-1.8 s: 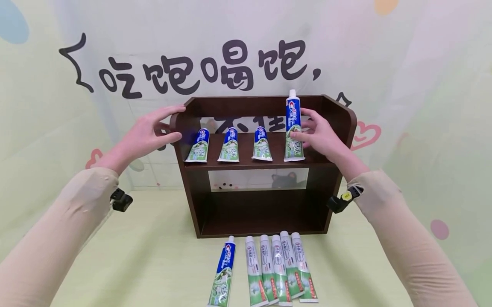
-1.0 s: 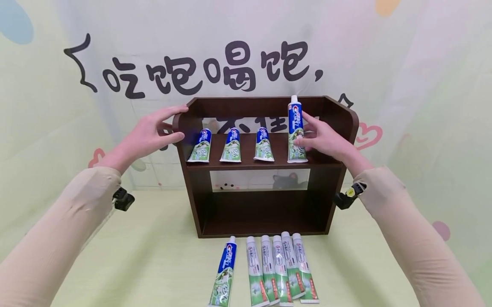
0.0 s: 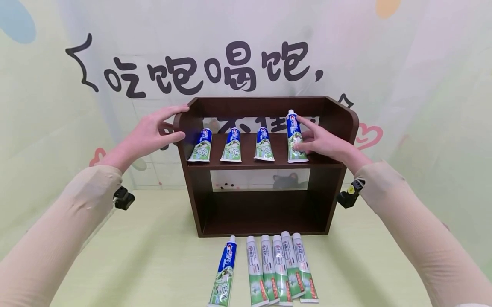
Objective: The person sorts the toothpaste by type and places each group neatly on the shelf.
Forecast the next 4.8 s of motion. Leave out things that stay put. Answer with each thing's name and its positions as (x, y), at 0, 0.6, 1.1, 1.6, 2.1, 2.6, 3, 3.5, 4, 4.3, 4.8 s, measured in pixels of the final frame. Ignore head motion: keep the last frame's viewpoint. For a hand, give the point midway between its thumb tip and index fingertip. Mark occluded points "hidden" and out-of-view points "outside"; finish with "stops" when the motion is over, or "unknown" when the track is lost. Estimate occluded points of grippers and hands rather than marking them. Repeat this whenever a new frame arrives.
right hand: (286, 130) (284, 138) (284, 140) (285, 141) (283, 141) (283, 142) (283, 140) (282, 143) (283, 141) (281, 135) (262, 147)

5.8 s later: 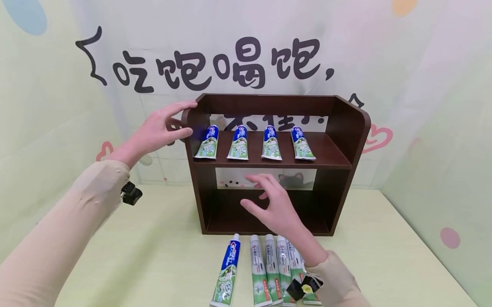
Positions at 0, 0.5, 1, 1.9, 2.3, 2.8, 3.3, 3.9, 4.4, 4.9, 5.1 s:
right hand: (236, 189) (229, 205) (223, 222) (222, 243) (220, 248) (213, 250) (210, 251) (206, 258) (209, 254) (212, 252) (214, 248)

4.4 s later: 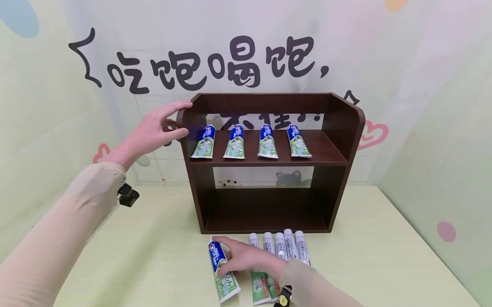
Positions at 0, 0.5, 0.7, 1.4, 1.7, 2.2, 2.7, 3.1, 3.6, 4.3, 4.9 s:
blue and green toothpaste tube: (222, 270) (223, 269) (224, 265) (231, 255) (235, 247) (246, 230) (258, 212) (271, 194) (290, 167) (315, 132) (317, 128)
right hand: (207, 254) (211, 252) (213, 248) (220, 237) (224, 230) (237, 212) (251, 196) (264, 179) (283, 155) (308, 123) (308, 118)

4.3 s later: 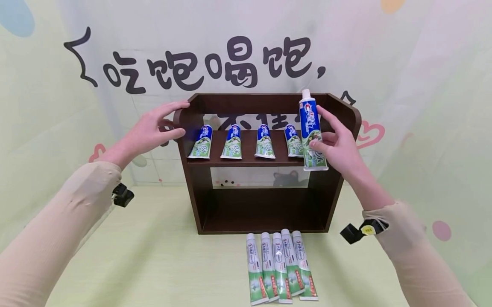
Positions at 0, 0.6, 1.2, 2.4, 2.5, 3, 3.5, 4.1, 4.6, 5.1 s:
blue and green toothpaste tube: (312, 132) (314, 128) (317, 137) (319, 146) (320, 146) (321, 148) (323, 147) (325, 145) stops
right hand: (305, 124) (305, 119) (304, 131) (306, 153) (306, 155) (308, 159) (315, 156) (319, 153) stops

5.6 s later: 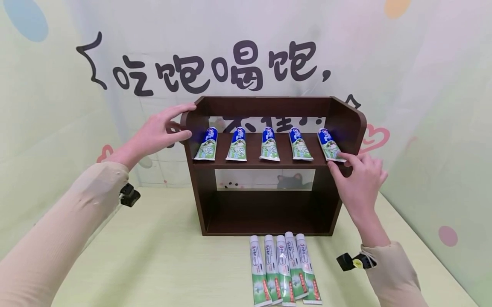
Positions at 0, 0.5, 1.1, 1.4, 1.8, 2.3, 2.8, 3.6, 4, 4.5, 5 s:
right hand: (325, 157) (317, 170) (311, 179) (307, 186) (303, 194) (296, 210) (294, 224) (295, 239) (295, 247) stops

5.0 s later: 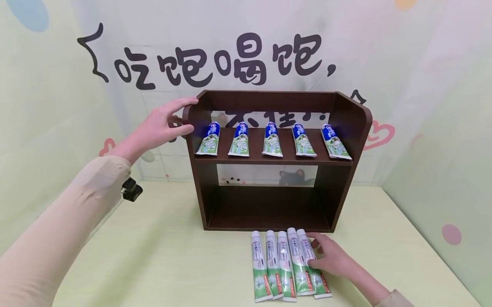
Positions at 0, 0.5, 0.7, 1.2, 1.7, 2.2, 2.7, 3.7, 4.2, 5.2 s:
white and green toothpaste tube: (312, 263) (311, 264) (310, 263) (310, 264) (311, 261) (305, 245) (292, 224) (267, 203) (252, 198) (232, 198)
right hand: (297, 247) (296, 247) (295, 247) (295, 247) (295, 243) (290, 228) (281, 208) (259, 191) (246, 187) (228, 187)

